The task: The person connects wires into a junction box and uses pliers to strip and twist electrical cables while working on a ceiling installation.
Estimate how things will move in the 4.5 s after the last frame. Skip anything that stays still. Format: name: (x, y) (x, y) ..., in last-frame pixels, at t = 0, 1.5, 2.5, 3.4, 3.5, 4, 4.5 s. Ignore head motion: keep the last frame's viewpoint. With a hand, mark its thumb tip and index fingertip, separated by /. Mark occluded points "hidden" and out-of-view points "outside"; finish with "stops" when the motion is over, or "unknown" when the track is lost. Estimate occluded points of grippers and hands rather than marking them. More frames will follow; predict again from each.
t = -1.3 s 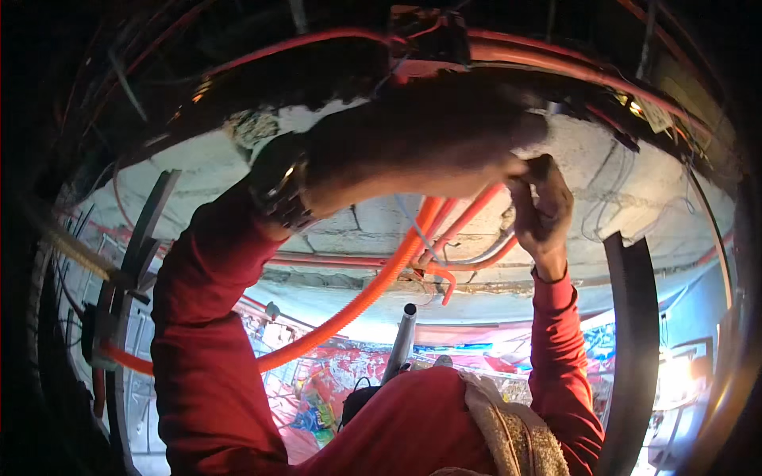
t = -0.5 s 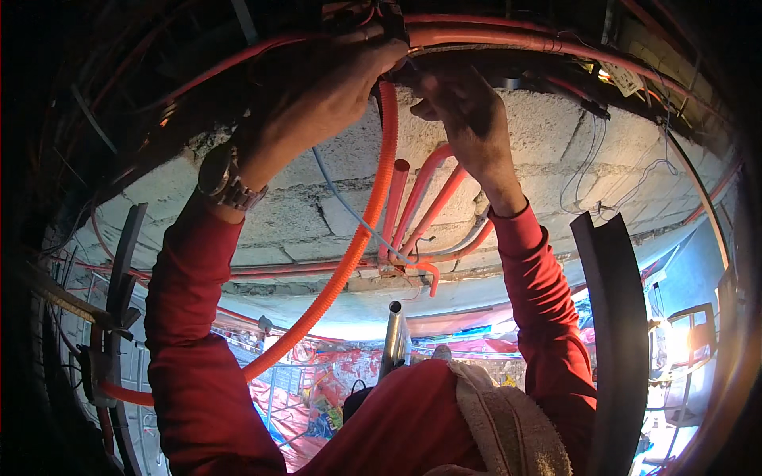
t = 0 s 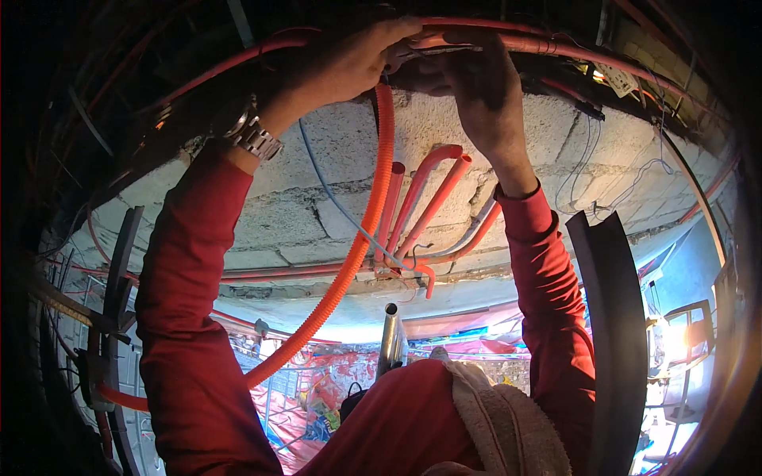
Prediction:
left hand: (395, 54)/(419, 33) (415, 56)/(418, 45) (414, 72)/(413, 60) (425, 59)/(422, 53) (432, 56)/(427, 51) (433, 53)/(432, 53) (423, 62)/(430, 52)
right hand: (448, 55)/(441, 38) (435, 73)/(437, 51) (440, 65)/(435, 54) (453, 64)/(445, 50) stops

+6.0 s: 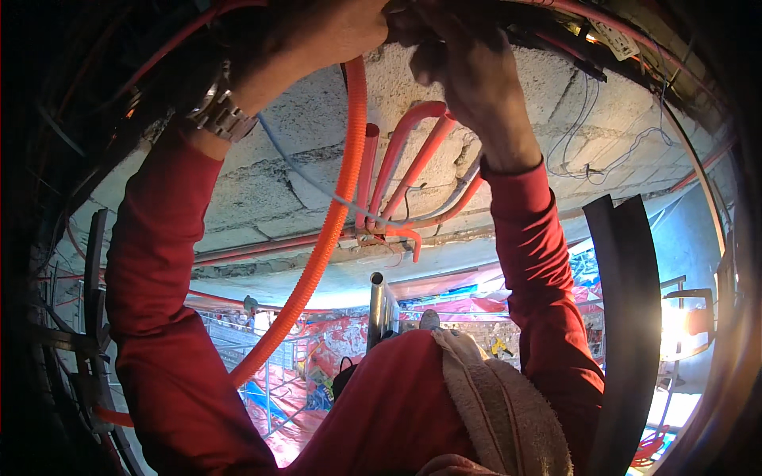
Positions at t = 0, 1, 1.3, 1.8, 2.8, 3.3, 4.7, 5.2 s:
left hand: (377, 30)/outside (387, 3)/(404, 4) (380, 12)/(402, 6) (388, 18)/(408, 3) (389, 15)/outside (393, 24)/(408, 9) (378, 20)/(391, 8) (384, 25)/(387, 17)
right hand: (425, 10)/(408, 9) (420, 19)/(411, 4) (428, 19)/(414, 6) (416, 11)/(402, 10) (428, 21)/(414, 4) (417, 37)/outside (442, 27)/(413, 33) (529, 34)/(531, 9)

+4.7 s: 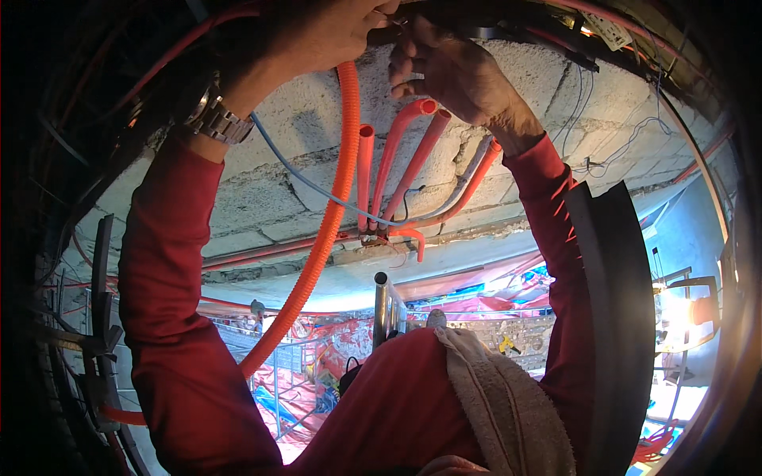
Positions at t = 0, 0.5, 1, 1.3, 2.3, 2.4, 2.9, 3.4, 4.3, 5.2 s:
red-handled pliers: (571, 52) hidden hidden hidden (503, 100) (485, 103) (442, 77) (443, 71) (450, 54) (447, 90)
red wire with spliced end: (393, 20) (389, 25) (377, 23) (387, 26) stops
right hand: (428, 27)/(401, 35) (516, 28)/(517, 4) (532, 45)/(533, 16) (536, 47)/(536, 26) (515, 166)/(502, 113) (513, 163)/(490, 110) (464, 122)/(448, 78) (452, 125)/(444, 81) (477, 100)/(459, 62) (493, 82)/(468, 127)

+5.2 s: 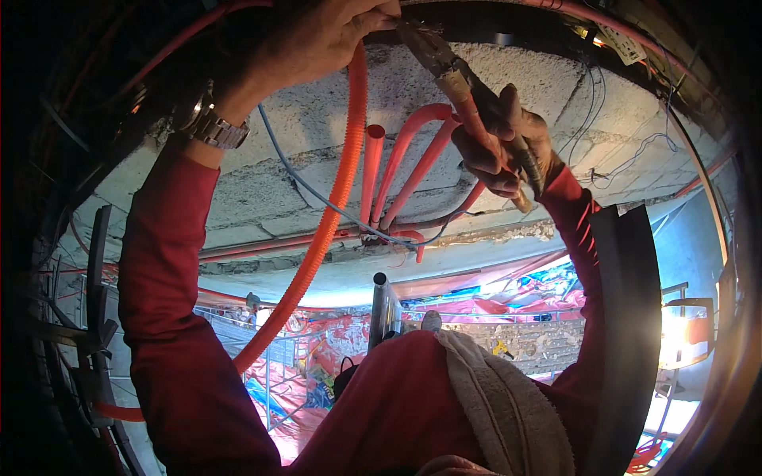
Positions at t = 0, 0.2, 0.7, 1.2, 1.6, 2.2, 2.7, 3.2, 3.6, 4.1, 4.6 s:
red-handled pliers: (464, 98) (456, 105) (483, 91) (460, 79) (466, 78) (489, 95) (466, 94) (456, 85) (465, 100) (481, 120) (559, 110)
red wire with spliced end: (400, 21) (394, 22) (414, 21) (403, 21) (408, 24) (410, 25) (412, 26) (402, 25) (395, 29) (413, 29) (431, 33)
left hand: (384, 17)/(385, 15) (384, 18)/(382, 19) (408, 13)/(395, 14) (400, 17)/(389, 16) (395, 24)/(390, 21) (396, 25)/(382, 22) (408, 21)/(388, 24) (407, 18)/(384, 22) (397, 28)/(379, 29) (417, 26)/(414, 29) (392, 32)/(422, 19)
right hand: (509, 91)/(481, 136) (505, 107)/(479, 145) (485, 133)/(480, 99) (460, 121)/(462, 83) (467, 120)/(470, 74) (525, 107)/(492, 133) (467, 139)/(465, 96) (460, 136)/(461, 106) (488, 111)/(471, 141) (535, 122)/(486, 168) (552, 129)/(547, 126)

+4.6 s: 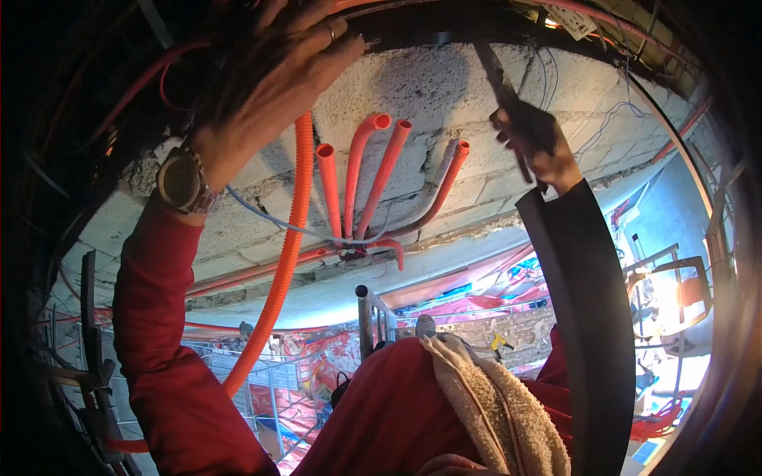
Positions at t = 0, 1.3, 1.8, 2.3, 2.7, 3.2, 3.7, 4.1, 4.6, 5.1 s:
red-handled pliers: (505, 98) hidden hidden (531, 48) stops
long blue-grey wire: (276, 221) (276, 221) (276, 221) (276, 221) (235, 188) (233, 182) (237, 181) (234, 181) (367, 104) (208, 188)
red wire with spliced end: (363, 45) (361, 44) (307, 43) (307, 43) (267, 91) outside (278, 24) (268, 122) stops
left hand: (325, 51)/(351, 34) (346, 48)/(357, 44) (314, 24)/(327, 12) (190, 66)/(204, 48) (198, 94)/(217, 45) (180, 1)/(200, 23) (179, 23)/(205, 10) (195, 43)/(205, 12) (187, 64)/(204, 67) (196, 88)/(223, 40)
right hand: (504, 118)/(500, 116) (493, 32)/(484, 16) (494, 35)/(490, 22) (347, 281)/(336, 236) (360, 279)/(339, 254) (367, 266)/(349, 245) (359, 267)/(352, 246) (371, 265)/(360, 247) (467, 173)/(448, 165) (354, 281)/(332, 253)

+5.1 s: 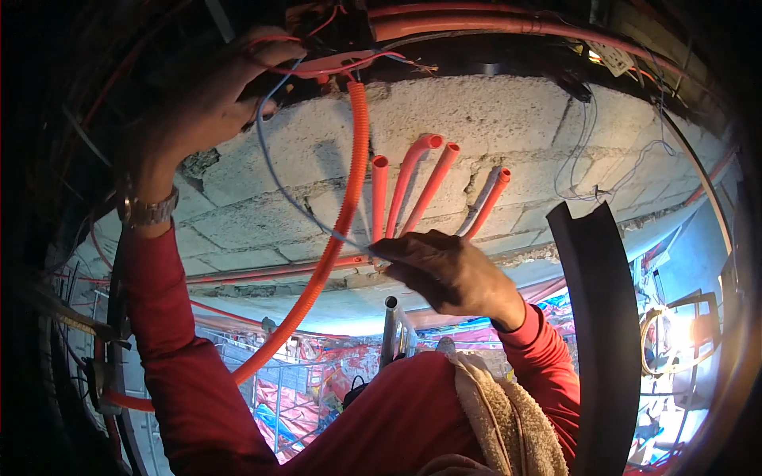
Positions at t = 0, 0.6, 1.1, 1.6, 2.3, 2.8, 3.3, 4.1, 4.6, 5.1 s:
red-handled pliers: (573, 86) (573, 86) (573, 86) hidden hidden (568, 145) (428, 97) (423, 86) (419, 82) (411, 86)
long blue-grey wire: (274, 176) (248, 189) (239, 199) (479, 71) (512, 63) (475, 98) (500, 61) (479, 61) (474, 61) (465, 61)
left hand: (270, 86)/(300, 48) (277, 93)/(294, 72) (275, 28)/(290, 19) (381, 46)/(382, 39) (359, 7)/(363, 16) (378, 2)/(372, 16) (373, 16)/(375, 24) (381, 33)/(389, 21) (380, 35)/(387, 20) (387, 34)/(393, 21)
right hand: (395, 281)/(379, 252) (319, 124)/(288, 74) (381, 147)/(349, 119) (542, 65)/(542, 53) (562, 82)/(563, 66) (537, 207)/(519, 192) (443, 140)/(415, 108) (437, 111)/(408, 95) (427, 110)/(404, 93) (418, 119)/(396, 102)

